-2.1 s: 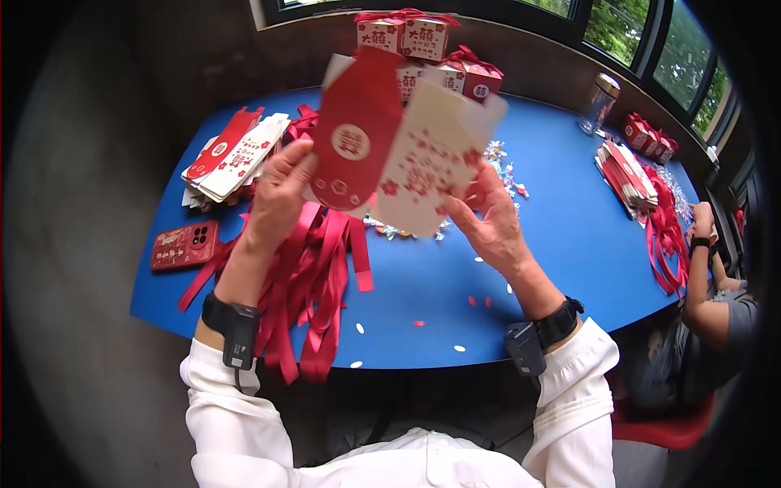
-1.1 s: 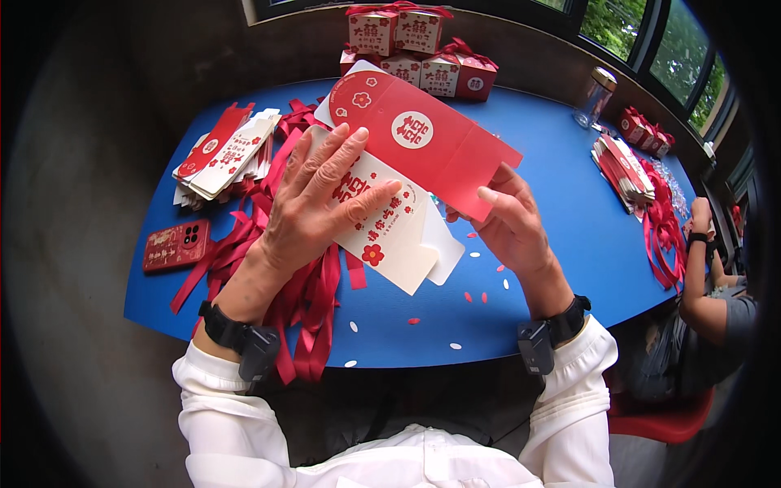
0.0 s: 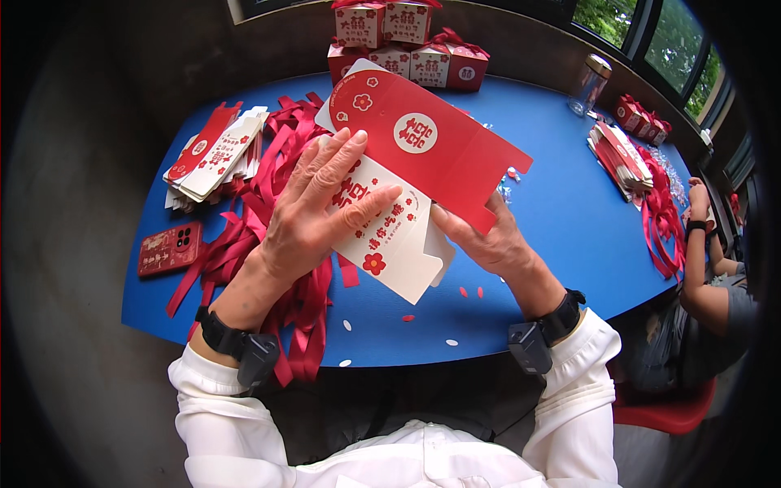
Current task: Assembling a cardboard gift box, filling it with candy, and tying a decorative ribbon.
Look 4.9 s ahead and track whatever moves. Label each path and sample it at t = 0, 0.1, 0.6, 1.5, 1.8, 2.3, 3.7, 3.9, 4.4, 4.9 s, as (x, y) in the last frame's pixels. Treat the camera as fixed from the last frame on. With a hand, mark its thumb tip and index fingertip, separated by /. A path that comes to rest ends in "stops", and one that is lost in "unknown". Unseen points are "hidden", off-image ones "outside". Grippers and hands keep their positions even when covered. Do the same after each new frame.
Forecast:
red and white cardboard gift box: (412, 178) (417, 182) (416, 209) (431, 215) (424, 220) (423, 211) (396, 174) (391, 174) (429, 219) (424, 255)
left hand: (366, 212)/(395, 189) (366, 216)/(401, 199) (392, 259)/(415, 208) (376, 247)/(375, 225) (358, 236)/(359, 212) (394, 286)/(423, 208) (398, 285)/(330, 132) (406, 289)/(328, 139) (342, 337)/(384, 200) (354, 379)/(374, 287)
right hand: (426, 213)/(422, 177) (429, 219)/(416, 188) (424, 240)/(409, 201) (458, 196)/(465, 180) (462, 271)/(442, 203) (434, 276)/(408, 232) (405, 308)/(404, 252) (392, 300)/(404, 203) (473, 254)/(481, 238) (452, 239)/(472, 236)

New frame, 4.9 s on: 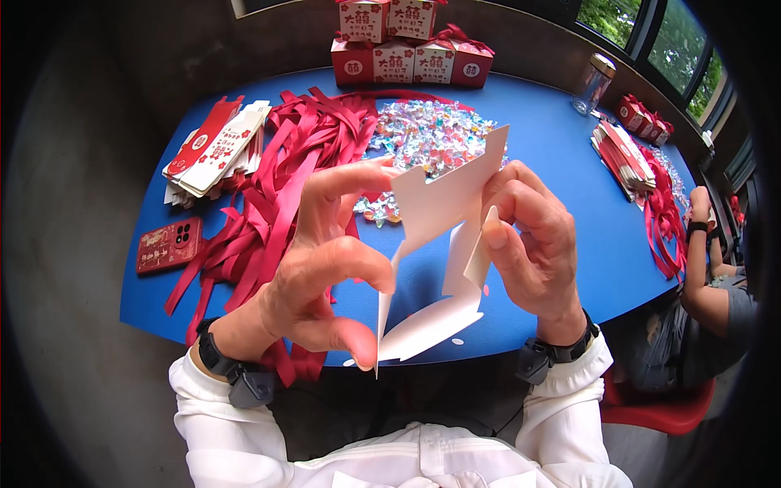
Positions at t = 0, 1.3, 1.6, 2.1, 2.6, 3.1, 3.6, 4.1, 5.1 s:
red and white cardboard gift box: (437, 250) (411, 205) (404, 246) (395, 285) (405, 318) (400, 248) (420, 241) (416, 240) (412, 238)
left hand: (363, 383)/(384, 284) (336, 191)/(342, 149) (400, 242)/(374, 145) (349, 313)/(337, 297) (359, 328)/(344, 327) (345, 220)/(321, 206) (378, 237)/(381, 214) (394, 266)/(387, 207) (374, 240)/(367, 181)
right hand: (466, 233)/(485, 231) (455, 253)/(492, 197) (445, 264)/(461, 251) (482, 349)/(465, 239) (442, 377)/(416, 313) (428, 275)/(452, 258) (445, 262)/(460, 243) (442, 256)/(471, 244) (448, 247)/(486, 244)

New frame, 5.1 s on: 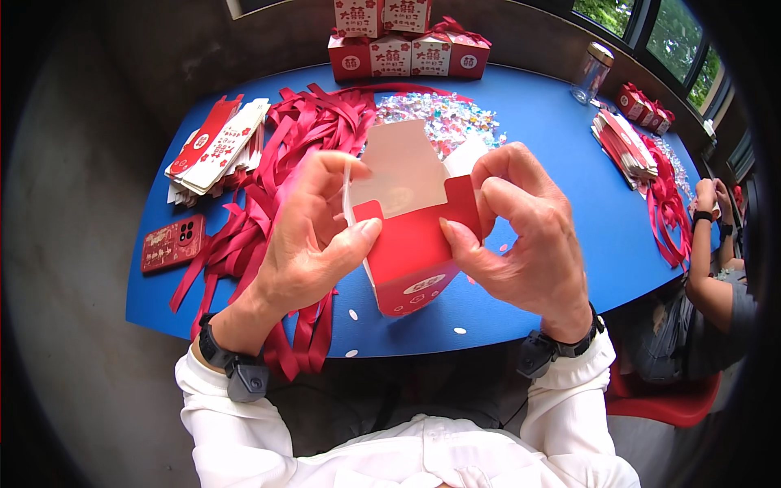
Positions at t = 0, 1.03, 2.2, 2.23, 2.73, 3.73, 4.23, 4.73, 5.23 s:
red and white cardboard gift box: (412, 222) (411, 219) (400, 220) (400, 219) (397, 218) (401, 239) (421, 235) (429, 238) (429, 237)
left hand: (374, 224)/(366, 168) (414, 276)/(398, 194) (381, 292)/(370, 163) (378, 289)/(370, 167) (397, 266)/(378, 208) (401, 282)/(370, 183) (413, 310)/(410, 177) (408, 329)/(424, 184) (411, 327)/(429, 187)
right hand: (449, 231)/(486, 226) (426, 268)/(447, 149) (422, 264)/(406, 190) (422, 263)/(406, 192) (416, 280)/(403, 208) (435, 184)/(408, 193) (414, 214)/(412, 161) (419, 209)/(427, 170) (419, 196)/(434, 197)

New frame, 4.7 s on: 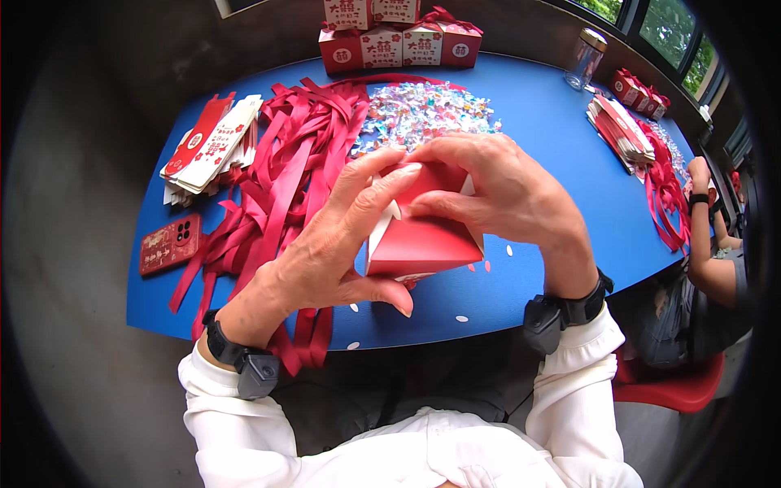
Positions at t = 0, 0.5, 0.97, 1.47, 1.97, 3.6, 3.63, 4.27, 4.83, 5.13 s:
red and white cardboard gift box: (423, 222) (424, 221) (424, 220) (353, 156) (442, 193) (409, 189) (410, 192) (437, 211) (406, 206) (395, 209)
left hand: (406, 316)/(416, 167) (409, 314)/(422, 170) (418, 309)/(421, 172) (274, 134)/(313, 112) (387, 218)/(354, 117) (366, 191)/(354, 138) (370, 193)/(353, 137) (394, 274)/(381, 147) (365, 256)/(370, 156) (354, 263)/(364, 166)
right hand: (413, 193)/(420, 154) (412, 180)/(428, 182) (426, 155)/(410, 168) (446, 161)/(446, 186) (433, 237)/(424, 170) (474, 196)/(431, 131) (470, 194)/(432, 136) (502, 157)/(470, 154) (454, 174)/(450, 133) (452, 172)/(440, 151)

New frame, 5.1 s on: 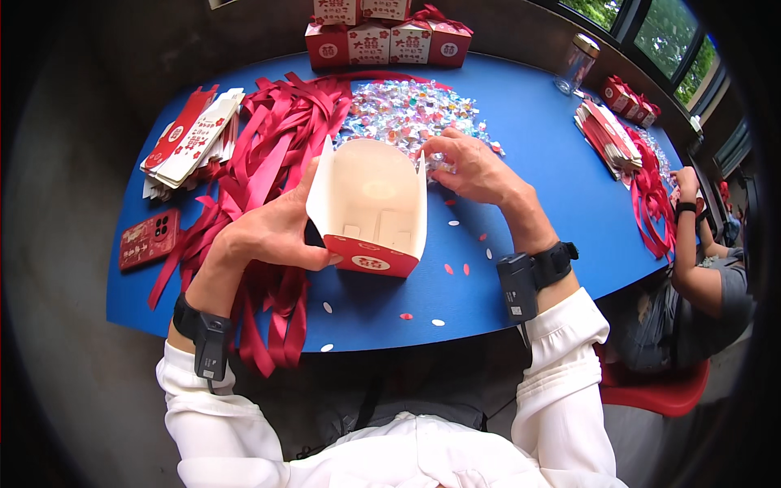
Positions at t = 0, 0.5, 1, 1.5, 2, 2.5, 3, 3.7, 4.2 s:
red and white cardboard gift box: (371, 210) (376, 209) (388, 202) (396, 191) (393, 193) (387, 191) (397, 191) (413, 201) (418, 244)
handful of shiny wrapped candies: hidden (455, 157) (445, 145) (442, 144) (443, 141) (446, 142) (449, 129) (439, 131) (409, 165)
left hand: (327, 264)/(342, 165) (329, 264)/(340, 160) (348, 270)/(352, 154) (373, 245)/(351, 135) (372, 252)/(356, 155) (374, 253)/(372, 170) (379, 253)/(358, 155) (379, 255)/(362, 144) (378, 297)/(382, 159)
right hand: (432, 174)/(421, 152) (447, 140)/(436, 134) (432, 157)/(436, 137) (433, 144)/(437, 137) (431, 138)/(439, 133) (437, 135)/(439, 134) (449, 99)/(426, 112) (436, 104)/(415, 124) (399, 130)/(380, 149)

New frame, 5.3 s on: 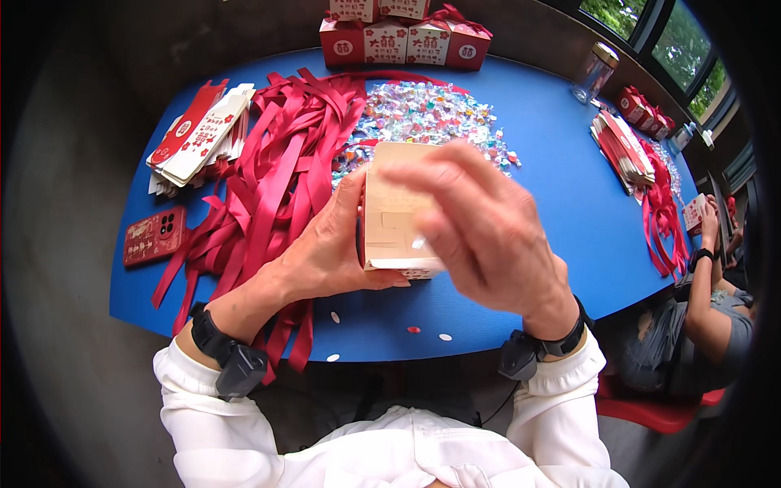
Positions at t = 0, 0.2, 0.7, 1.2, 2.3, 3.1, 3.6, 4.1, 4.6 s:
red and white cardboard gift box: (400, 210) (407, 210) (386, 198) (385, 199) (405, 213) (386, 196) stops
handful of shiny wrapped candies: (421, 240) (395, 227) hidden hidden (387, 228) hidden hidden hidden hidden
handful of shiny wrapped candies: hidden hidden (458, 196) (459, 189) (433, 174) hidden hidden hidden hidden
left hand: (398, 284)/(386, 163) (397, 273)/(391, 168) (373, 264)/(377, 183) (371, 267)/(373, 177) (388, 275)/(377, 167) (377, 261)/(374, 169) stops
right hand: (410, 210)/(389, 164) (423, 208)/(393, 163) (450, 215)/(460, 172) (455, 206)/(454, 176) (423, 184)/(407, 149) (443, 189)/(440, 167) (459, 186)/(447, 161) (459, 195)/(448, 174) (446, 207)/(446, 183)

